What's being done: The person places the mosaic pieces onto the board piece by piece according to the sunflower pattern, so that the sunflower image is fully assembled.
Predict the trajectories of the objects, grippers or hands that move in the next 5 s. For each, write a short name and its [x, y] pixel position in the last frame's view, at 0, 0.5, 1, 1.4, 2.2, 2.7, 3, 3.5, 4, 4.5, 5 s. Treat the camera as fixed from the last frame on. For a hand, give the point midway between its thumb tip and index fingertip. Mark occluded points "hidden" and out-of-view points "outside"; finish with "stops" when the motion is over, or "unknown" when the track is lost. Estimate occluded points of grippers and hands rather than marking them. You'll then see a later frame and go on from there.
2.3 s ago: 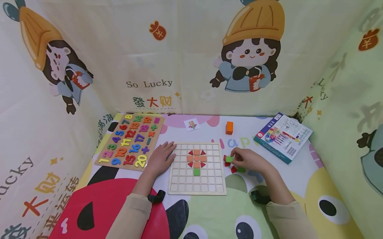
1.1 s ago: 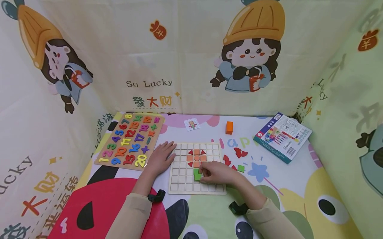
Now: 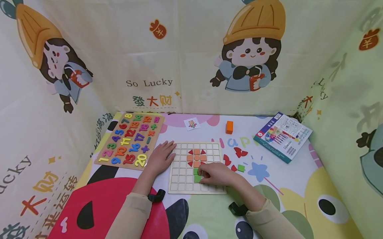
green square tile: [241, 168] [241, 168] [241, 168] [241, 168] [241, 168] [241, 167] [241, 167] [239, 165] [219, 168] [202, 178] [197, 185]
right hand: [200, 183] [200, 182] [198, 181] [207, 175] [239, 168] [242, 169] [242, 169] [241, 168] [221, 171] [204, 182] [199, 189]

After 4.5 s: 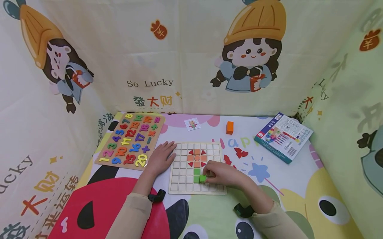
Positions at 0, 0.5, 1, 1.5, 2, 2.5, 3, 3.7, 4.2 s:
green square tile: [202, 179] [198, 185] stops
right hand: [204, 182] [199, 189] [199, 190] [198, 190] [208, 176] [233, 165] [234, 170] stops

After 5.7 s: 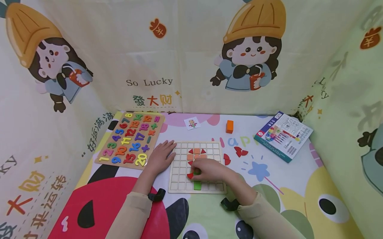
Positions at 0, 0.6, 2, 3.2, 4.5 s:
right hand: [192, 180] [191, 181] [191, 180] [228, 158] [229, 162]

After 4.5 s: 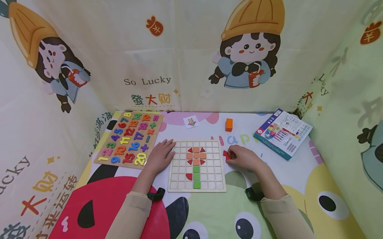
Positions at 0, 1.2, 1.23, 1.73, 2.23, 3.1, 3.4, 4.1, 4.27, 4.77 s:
red quarter-circle tile: [228, 158] [227, 159] [227, 159] [228, 156] [229, 157] [230, 160] [229, 160] [225, 158] [220, 159] [199, 164]
right hand: [228, 161] [230, 162] [230, 161] [230, 157] [230, 160] [229, 163] [228, 163] [225, 162] [219, 162] [198, 168]

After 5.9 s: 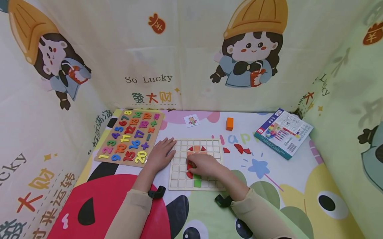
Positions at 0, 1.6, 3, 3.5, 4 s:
right hand: [187, 170] [190, 171] [234, 153] [244, 152] [248, 153]

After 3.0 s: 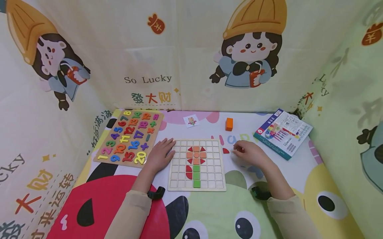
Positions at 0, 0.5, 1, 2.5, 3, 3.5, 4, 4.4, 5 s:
red quarter-circle tile: [246, 151] [246, 151] [247, 150] [242, 150] [221, 152] [199, 157] [185, 163] [182, 168] [182, 169]
right hand: [234, 153] [243, 153] [247, 154] [245, 153] [222, 155] [200, 161] [185, 167] [182, 171] [182, 172]

